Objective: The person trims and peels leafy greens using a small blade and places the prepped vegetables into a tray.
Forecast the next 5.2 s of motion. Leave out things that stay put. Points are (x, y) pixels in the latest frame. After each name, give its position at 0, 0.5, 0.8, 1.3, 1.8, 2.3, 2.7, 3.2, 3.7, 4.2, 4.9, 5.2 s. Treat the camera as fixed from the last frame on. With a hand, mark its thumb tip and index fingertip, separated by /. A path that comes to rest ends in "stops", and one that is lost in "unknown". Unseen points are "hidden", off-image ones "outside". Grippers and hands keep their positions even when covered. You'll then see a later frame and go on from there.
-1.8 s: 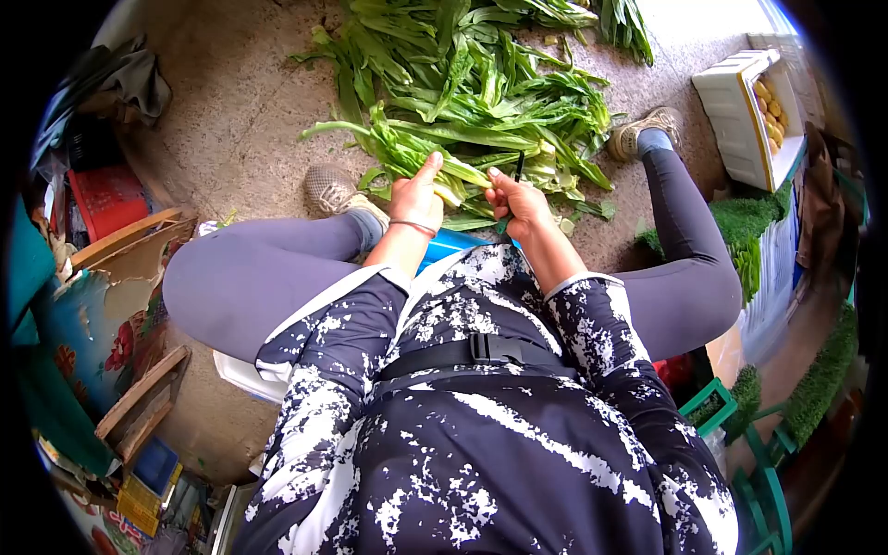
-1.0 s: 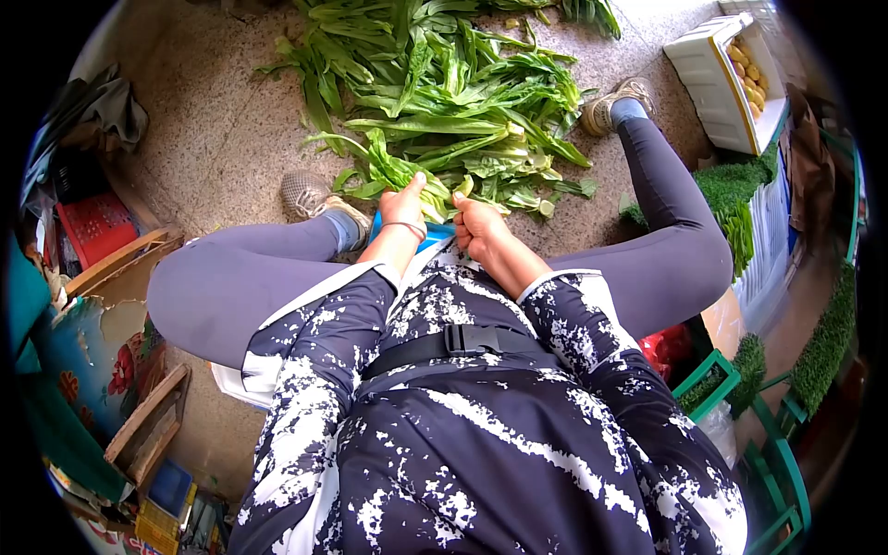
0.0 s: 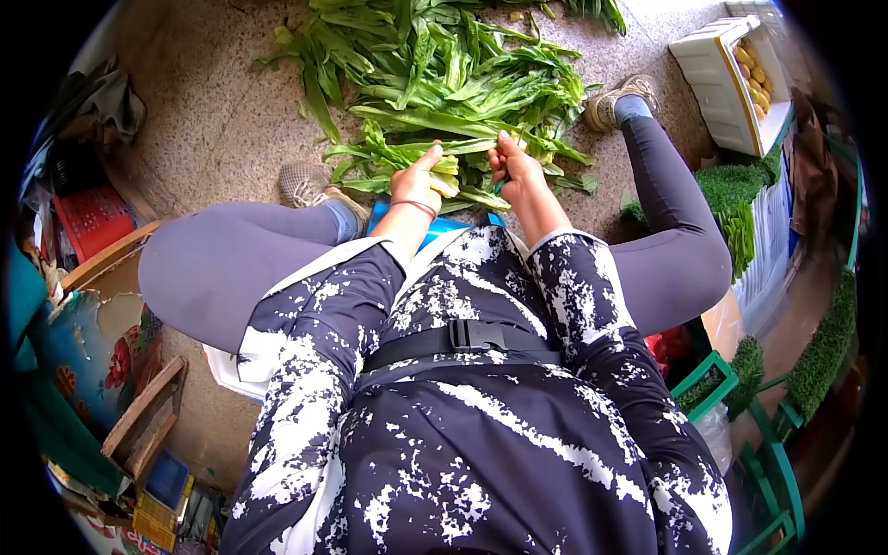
small knife with green handle: (498, 186) (506, 174) (511, 167) (519, 155) (491, 175) (508, 145) (491, 154) (486, 184) (489, 213) (504, 202) (465, 180) (448, 171)
thick bunch of leafy green stalks: (402, 164) (384, 157) (394, 167) (419, 146) (411, 139) (399, 135) (400, 141) (403, 142) (400, 137) (394, 139) stops
left hand: (436, 146)/(431, 145) (417, 148)/(411, 153) (423, 162)/(420, 161) (443, 140)/(441, 144) (436, 142)/(440, 139) (433, 137)/(432, 130) (427, 140)/(432, 136) (430, 139)/(432, 129) (423, 135)/(428, 125) (401, 127)/(405, 121) (413, 134)/(417, 132) (418, 138)/(419, 137)
right hand: (501, 136)/(494, 147) (478, 175)/(476, 189) (518, 137)/(516, 154) (494, 157)/(497, 152) (474, 184)/(468, 173) (491, 153)/(501, 145) (483, 172)/(480, 161) (486, 148)/(474, 166) (481, 150)/(478, 168) (492, 149)/(489, 153) (475, 170)/(477, 183) (430, 178)/(446, 159)

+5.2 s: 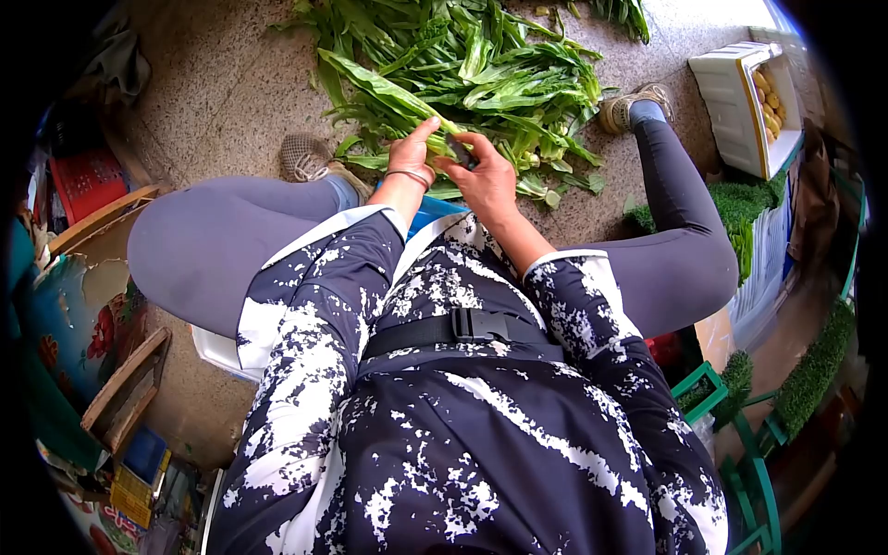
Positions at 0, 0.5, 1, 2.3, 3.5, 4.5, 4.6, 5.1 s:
small knife with green handle: (462, 154) (484, 199) hidden hidden (503, 198) (500, 129) (494, 101) (498, 132)
thick bunch of leafy green stalks: (402, 114) (398, 119) (384, 103) (469, 126) (441, 146) (373, 101) (344, 103) (374, 115)
left hand: (433, 118)/(433, 118) (424, 114)/(420, 113) (422, 115)/(412, 110) (427, 149)/(442, 131) (397, 159)/(410, 150) (397, 125)/(392, 114) (382, 112)/(375, 104) (403, 121)/(398, 119)
right hand: (443, 159)/(461, 142) (486, 141)/(477, 146) (483, 159)/(482, 173) (489, 139)/(489, 127) (505, 146)/(503, 170) (484, 136)/(493, 146) (480, 106)/(487, 117) (481, 145)/(478, 147)

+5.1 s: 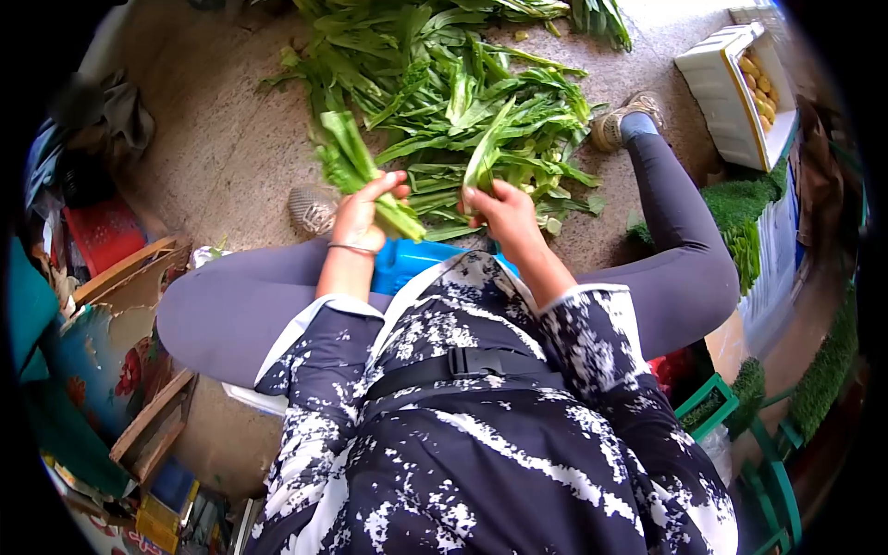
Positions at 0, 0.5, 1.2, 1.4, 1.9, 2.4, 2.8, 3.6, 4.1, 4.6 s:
small knife with green handle: (485, 174) (490, 218) (486, 216) (486, 195) (525, 149) (552, 120) (592, 82) (493, 242) hidden hidden
thick bunch of leafy green stalks: (364, 173) (369, 173) (399, 159) (426, 168) (435, 176) (379, 160) (370, 160) (394, 177) (392, 171) (413, 149)
left hand: (391, 177)/(387, 174) (391, 167)/(394, 155) (416, 194)/(404, 174) (425, 207)/(406, 185) (418, 218)/(407, 189) (404, 173)/(403, 165) (396, 166)/(390, 162) (411, 171)/(406, 166) (420, 177)/(410, 170) (431, 188)/(414, 166)
right hand: (467, 192)/(465, 194) (488, 198)/(475, 209) (480, 182)/(479, 195) (478, 159)/(478, 171) (483, 165)/(482, 179) (556, 134)/(563, 115) (570, 85)/(570, 90) (486, 181)/(473, 202) (463, 208)/(467, 226) (437, 180)/(443, 151)

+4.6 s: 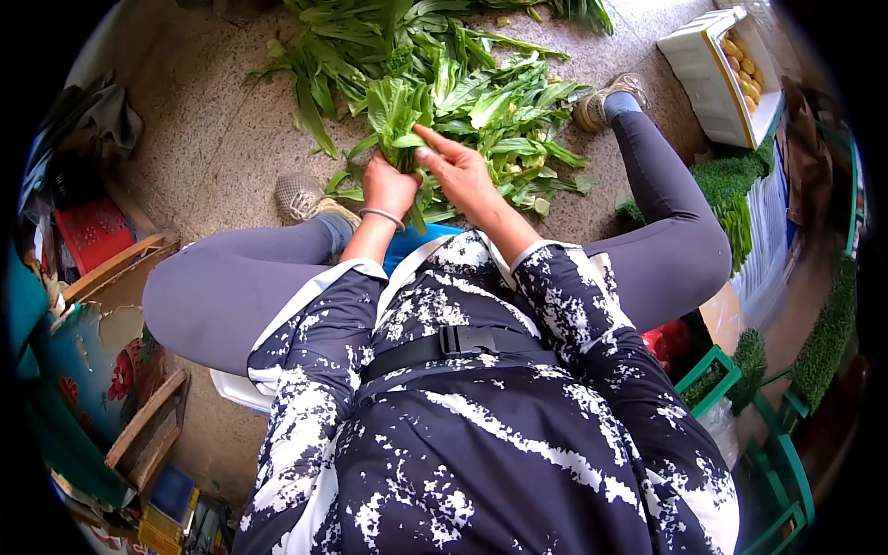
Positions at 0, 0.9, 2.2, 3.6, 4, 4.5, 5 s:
small knife with green handle: hidden (480, 163) (461, 158) (480, 173) (475, 183) (474, 149) (473, 123)
thick bunch of leafy green stalks: (398, 128) (394, 151) (411, 128) (405, 138) (389, 137) (404, 129) (432, 146)
left hand: (417, 167)/(399, 146) (406, 143)/(403, 138) (422, 166)/(410, 144) (422, 141)/(444, 133) (414, 141)/(422, 133) (429, 156)/(426, 143) (428, 183)/(420, 158)
right hand: (423, 154)/(428, 127) (474, 167)/(475, 154) (453, 120)/(444, 124) (459, 174)/(450, 175) (484, 155)/(467, 176) (499, 152)/(493, 159) (501, 116)/(499, 127)

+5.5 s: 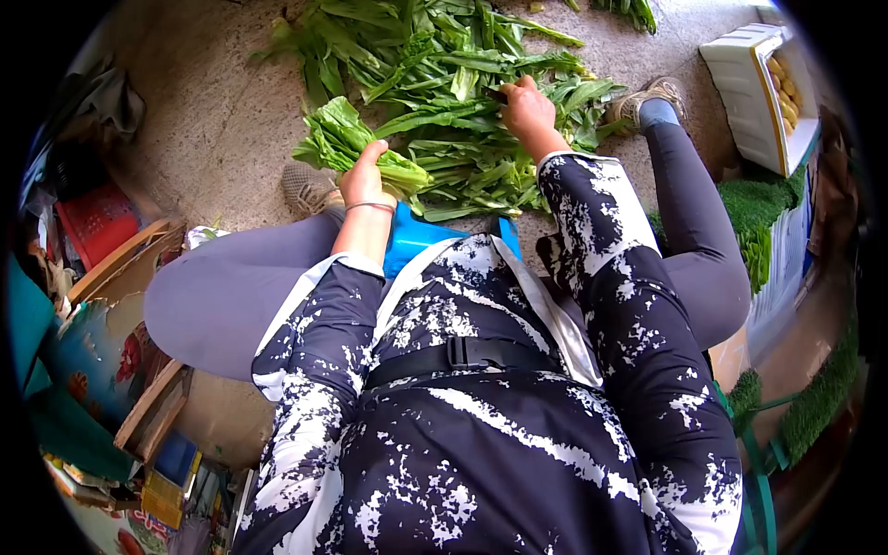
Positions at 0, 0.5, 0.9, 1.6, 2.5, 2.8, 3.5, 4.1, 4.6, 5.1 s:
small knife with green handle: (497, 96) (524, 125) (511, 146) (480, 196) (483, 230) hidden hidden hidden hidden hidden
thick bunch of leafy green stalks: (361, 148) (387, 135) (406, 149) (391, 145) (406, 132) (401, 133) (448, 157) (511, 131) (808, 254) (754, 255)
left hand: (384, 142)/(377, 142) (405, 136)/(417, 126) (411, 146)/(432, 131) (395, 140)/(409, 122) (429, 151)/(446, 141) (427, 148)/(445, 138) (452, 191)/(459, 174) (458, 162)/(445, 123) (422, 156)/(418, 150) (416, 164)/(413, 156)
right hand: (511, 104)/(503, 92) (506, 120)/(504, 120) (464, 159)/(465, 159) (490, 163)/(468, 174) (477, 162)/(467, 163) (518, 162)/(511, 165) (546, 124)/(546, 138) (507, 125)/(510, 117) (799, 257)/(813, 250) (756, 278)/(774, 256)

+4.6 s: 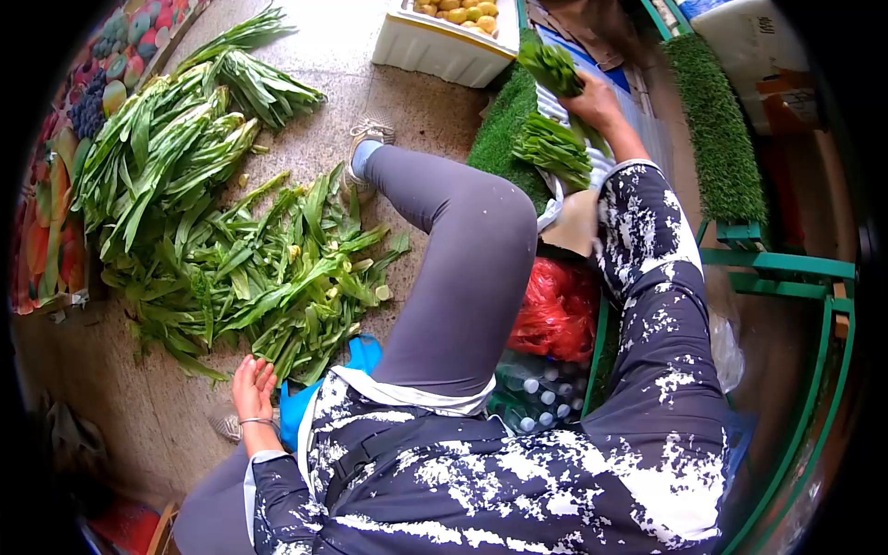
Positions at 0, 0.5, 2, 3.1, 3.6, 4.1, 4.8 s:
small knife with green handle: hidden hidden hidden hidden (314, 389) (302, 380) (284, 365)
thick bunch of leafy green stalks: (563, 83) (547, 143) hidden hidden hidden hidden hidden
slim bunch of long green leaves: hidden hidden (247, 349) (218, 385) (222, 387) (212, 408) (214, 397)
left hand: (249, 362)/(250, 356) (250, 369)/(250, 363) (226, 393)/(222, 391) (224, 380)/(221, 374) (229, 381)/(226, 380) (234, 393)/(229, 386) (229, 375)/(227, 368)
right hand: (558, 97)/(565, 73) (568, 155)/(561, 120) (276, 352)/(270, 337) (269, 317)/(275, 326) (272, 358)/(278, 368) (316, 295)/(310, 281) (257, 335)/(265, 355)

